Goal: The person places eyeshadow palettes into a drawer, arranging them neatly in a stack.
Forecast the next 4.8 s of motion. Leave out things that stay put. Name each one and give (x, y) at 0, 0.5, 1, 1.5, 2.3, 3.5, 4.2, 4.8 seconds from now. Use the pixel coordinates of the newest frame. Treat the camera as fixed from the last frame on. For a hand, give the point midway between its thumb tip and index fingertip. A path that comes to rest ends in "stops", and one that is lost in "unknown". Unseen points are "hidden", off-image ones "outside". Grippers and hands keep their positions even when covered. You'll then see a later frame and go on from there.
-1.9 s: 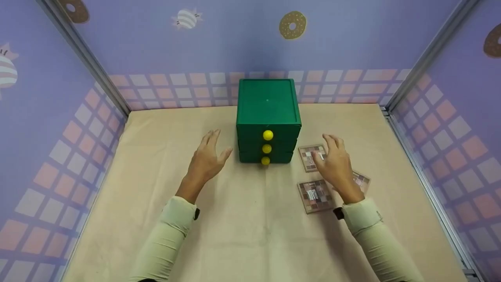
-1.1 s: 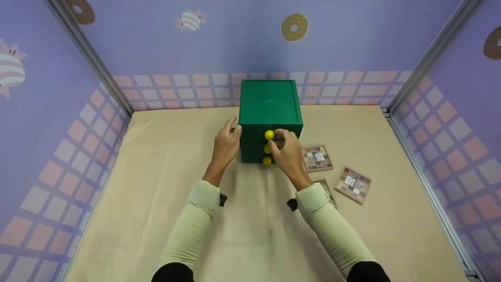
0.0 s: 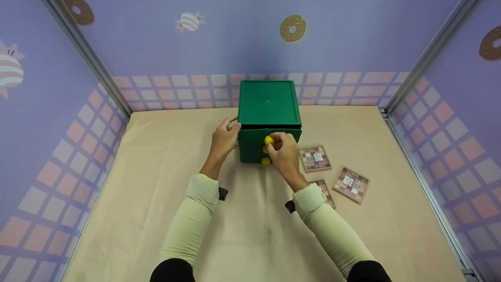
green drawer with yellow knob: (269, 136) (270, 148) (273, 164) (272, 173) stops
square eyeshadow palette: (324, 193) (324, 193) (324, 193) (324, 193) (324, 193) (313, 193) (325, 159) (293, 143)
right hand: (266, 138) (267, 152) (270, 167) (272, 174) (311, 173) (309, 197) (321, 164) (296, 151)

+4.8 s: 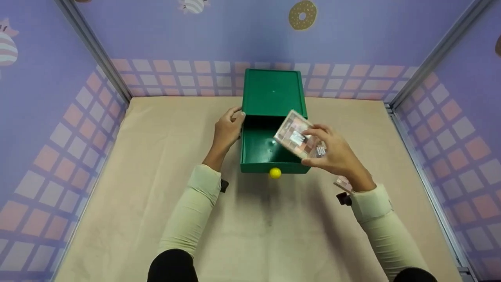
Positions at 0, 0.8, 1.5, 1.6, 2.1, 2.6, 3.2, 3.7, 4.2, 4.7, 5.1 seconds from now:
square eyeshadow palette: (297, 136) (277, 144) stops
square eyeshadow palette: (319, 152) (319, 152) (319, 152) (319, 152) (319, 152) (319, 152) (318, 150) (318, 150) (319, 150) (323, 139) (327, 122)
right hand: (300, 144) (279, 147) (300, 118) (306, 115) (315, 128) (313, 142) (313, 154) (311, 155) (312, 155) (318, 139) (324, 125)

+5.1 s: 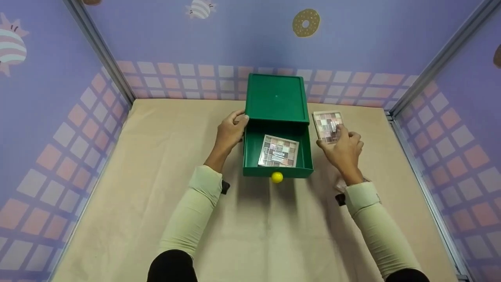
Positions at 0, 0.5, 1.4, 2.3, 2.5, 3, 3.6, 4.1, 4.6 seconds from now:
square eyeshadow palette: (329, 128) (318, 117) (282, 146) (281, 152) stops
square eyeshadow palette: (342, 185) (342, 185) (342, 185) (342, 185) (342, 185) (342, 185) (342, 185) (356, 178) (354, 180)
right hand: (325, 130) (316, 124) (286, 148) (303, 133) (318, 133) (343, 157) (343, 182) (342, 180) (342, 178)

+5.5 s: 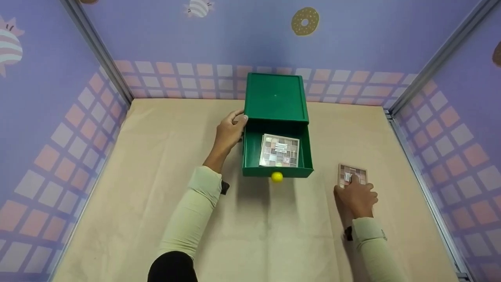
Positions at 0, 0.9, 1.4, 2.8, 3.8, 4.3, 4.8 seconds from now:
square eyeshadow palette: (352, 179) (351, 172) (346, 150) (279, 146) stops
right hand: (343, 179) (344, 172) (340, 153) (284, 147) (285, 148) (271, 175) (272, 176)

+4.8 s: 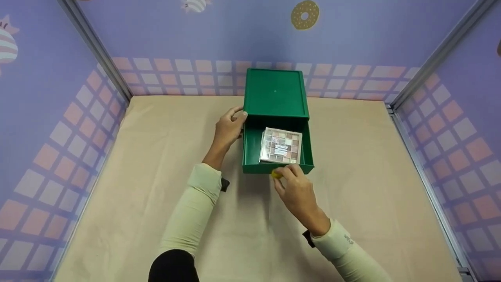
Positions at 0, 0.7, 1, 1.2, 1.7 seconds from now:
green drawer with yellow knob: (277, 168) (276, 151) (275, 139) (275, 132) (275, 123)
right hand: (272, 173) (271, 155) (271, 141) (271, 133) (271, 124)

